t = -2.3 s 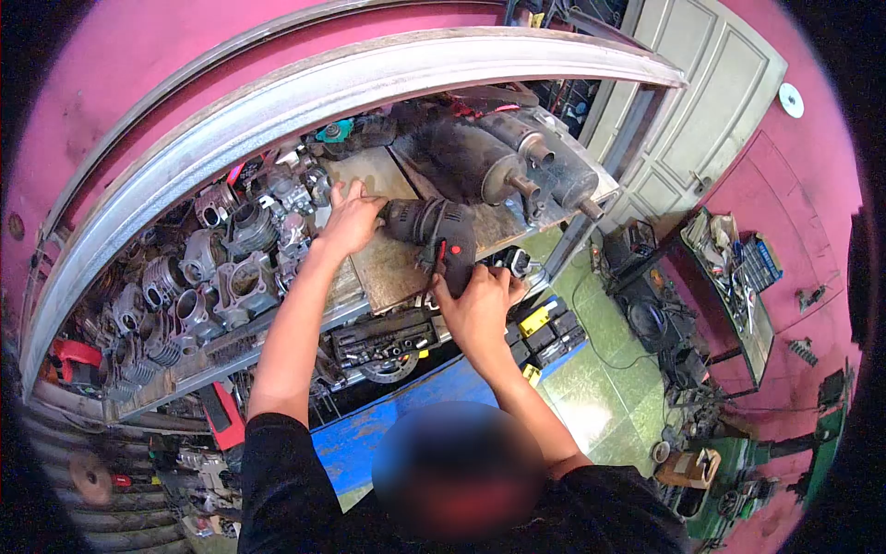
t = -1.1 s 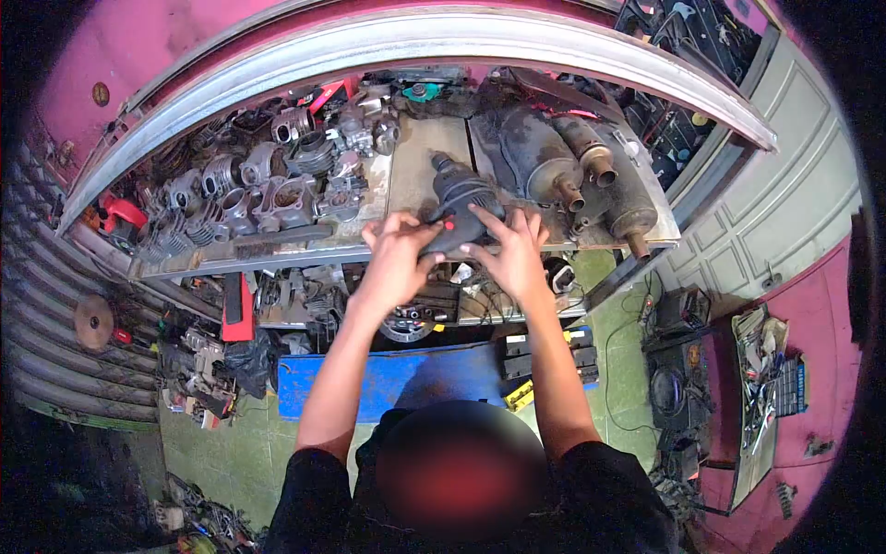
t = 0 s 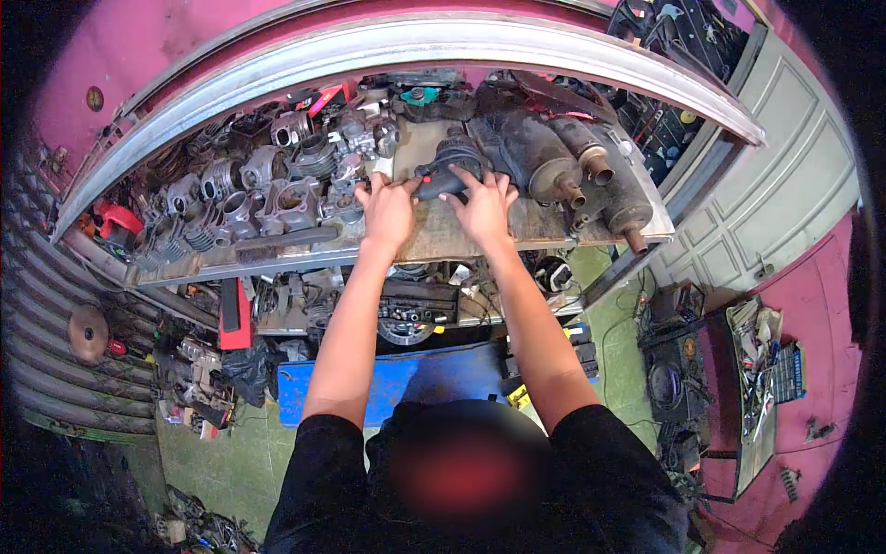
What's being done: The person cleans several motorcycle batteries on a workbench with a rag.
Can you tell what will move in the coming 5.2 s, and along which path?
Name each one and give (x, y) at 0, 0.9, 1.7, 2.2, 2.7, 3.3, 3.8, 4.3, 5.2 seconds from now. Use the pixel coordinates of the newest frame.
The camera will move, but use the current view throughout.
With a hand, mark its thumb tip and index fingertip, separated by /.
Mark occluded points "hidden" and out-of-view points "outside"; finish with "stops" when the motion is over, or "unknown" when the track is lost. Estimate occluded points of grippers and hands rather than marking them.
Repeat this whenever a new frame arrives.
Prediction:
left hand: (413, 201)/(418, 179) (413, 191)/(417, 173) (421, 409)/(425, 399) (490, 390)/(494, 380) (533, 416)/(535, 406) (618, 398)/(621, 393) (686, 379)/(691, 375) (738, 361)/(741, 358) (738, 361)/(738, 361)
right hand: (443, 200)/(454, 167) (448, 190)/(456, 159) (524, 472)/(535, 463) (527, 467)/(537, 461) unknown

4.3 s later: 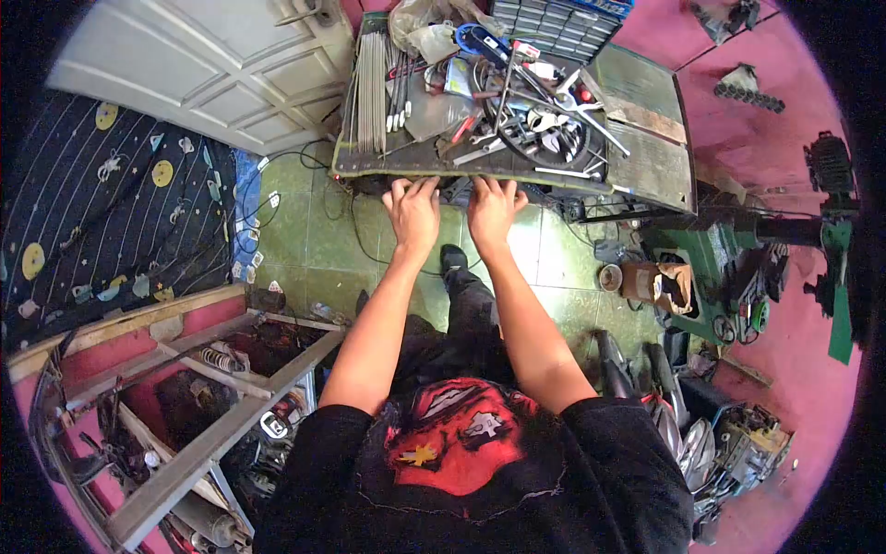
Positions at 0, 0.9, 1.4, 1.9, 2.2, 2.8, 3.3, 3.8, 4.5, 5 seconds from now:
dirty brown rag: (450, 150) (453, 152) (455, 163) (446, 187) (428, 209) (402, 356) (411, 426) (414, 460) (386, 483) (386, 475)
left hand: (436, 194)/(435, 178) (445, 159)/(447, 157) (441, 170)/(443, 161) (415, 201)/(419, 186) (394, 226)/(395, 211) (363, 408)/(359, 405) (393, 477)/(390, 475) (410, 509)/(407, 507) (380, 523)/(376, 523) (375, 512)/(373, 510)
right hand: (476, 193)/(475, 178) (466, 158)/(464, 138) (471, 168)/(467, 155) (465, 202)/(456, 180) (461, 211)/(456, 200) (446, 362)/(433, 355) (428, 437)/(424, 433) (428, 467)/(421, 469) (389, 501)/(384, 501) (381, 485)/(374, 482)

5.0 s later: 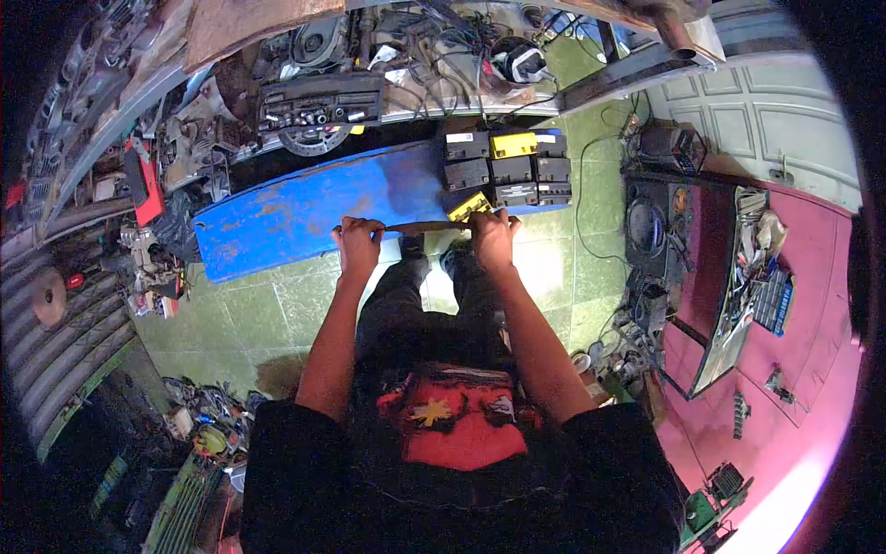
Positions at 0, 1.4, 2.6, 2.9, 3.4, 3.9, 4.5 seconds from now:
dirty brown rag: (424, 226) outside outside stops
left hand: (381, 232)/(383, 227) outside (444, 239)/(441, 213) (457, 245)/(457, 223) (503, 164)/(498, 137) (498, 162)/(497, 138) (503, 164)/(510, 132)
right hand: (475, 232)/(473, 220) outside (517, 234)/(521, 211) (494, 237)/(498, 217) (536, 158)/(530, 131) (535, 149)/(530, 134) (547, 157)/(546, 134)

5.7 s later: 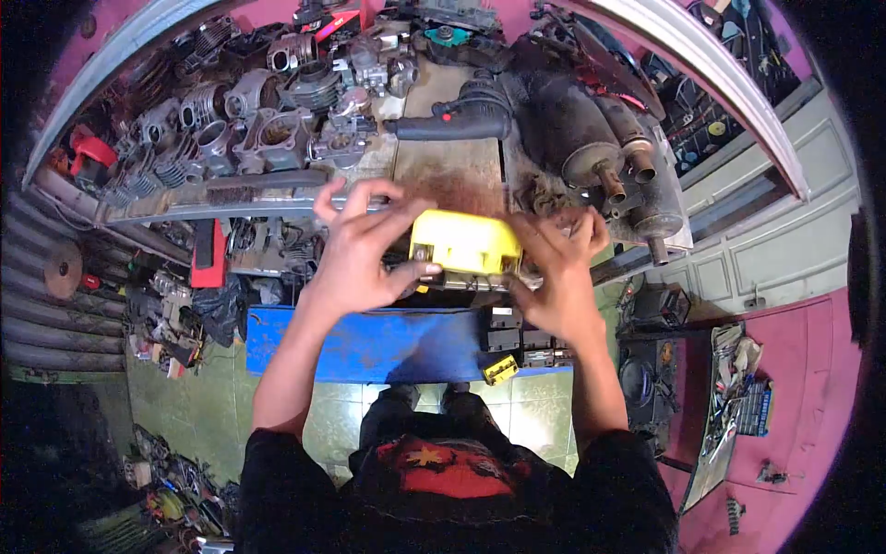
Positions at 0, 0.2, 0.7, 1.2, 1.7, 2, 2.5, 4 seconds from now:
dirty brown rag: (547, 194) hidden hidden hidden (540, 191) (552, 222) (534, 161) (495, 134)
large yellow motorcycle battery: (465, 245) (460, 195) (460, 171) (463, 157) (460, 156) (460, 156) (461, 157) (452, 155)
left hand: (431, 269)/(428, 206) (435, 208)/(427, 152) (439, 158)/(429, 120) (442, 162)/(430, 117) (528, 231)/(541, 209) (539, 235)/(553, 213) (454, 191)/(428, 138) (455, 182)/(421, 128)
right hand: (507, 279)/(510, 219) (498, 218)/(502, 161) (495, 176)/(499, 134) (510, 183)/(511, 146) (557, 226)/(558, 208) (562, 243)/(565, 223) (554, 182)/(556, 151) (501, 135)/(499, 125)

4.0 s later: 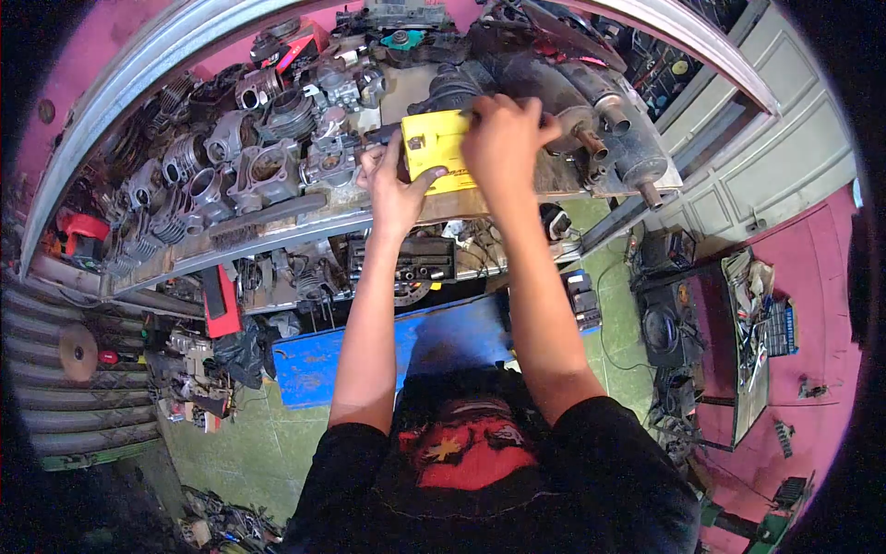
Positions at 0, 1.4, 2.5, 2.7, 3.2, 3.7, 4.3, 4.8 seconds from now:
dirty brown rag: (473, 122) (478, 157) (467, 176) (460, 159) (485, 163) (468, 171) (456, 163) (455, 169)
left hand: (447, 175)/(403, 132) (431, 186)/(399, 135) (416, 196)/(404, 141) stops
right hand: (480, 121)/(476, 113) (465, 184)/(461, 156) (461, 201)/(452, 190) (449, 186)/(442, 168) (479, 185)/(476, 166) (461, 196)/(452, 184) (458, 194)/(449, 178) (454, 201)/(446, 189)

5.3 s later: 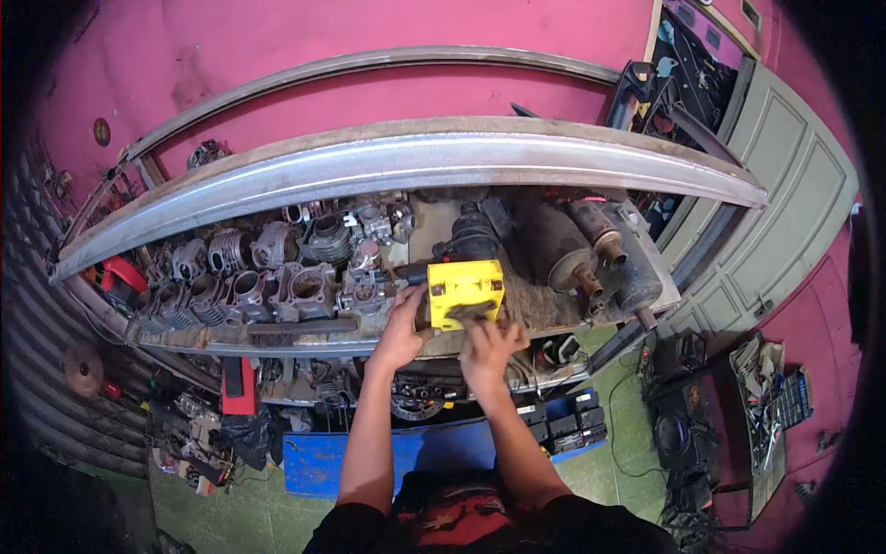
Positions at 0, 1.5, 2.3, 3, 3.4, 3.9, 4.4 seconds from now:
dirty brown rag: (471, 312) (479, 315) (504, 336) (468, 329) (469, 316) (474, 324) (464, 330)
left hand: (434, 333)/(429, 284) (442, 334)/(428, 286) (484, 337)/(454, 320) (486, 273)/(484, 258) stops
right hand: (472, 336)/(463, 321) (468, 332)/(467, 317) (507, 337)/(516, 320) (471, 341)/(463, 329) (464, 331)/(455, 321) (476, 334)/(471, 326) (457, 342)/(451, 342)

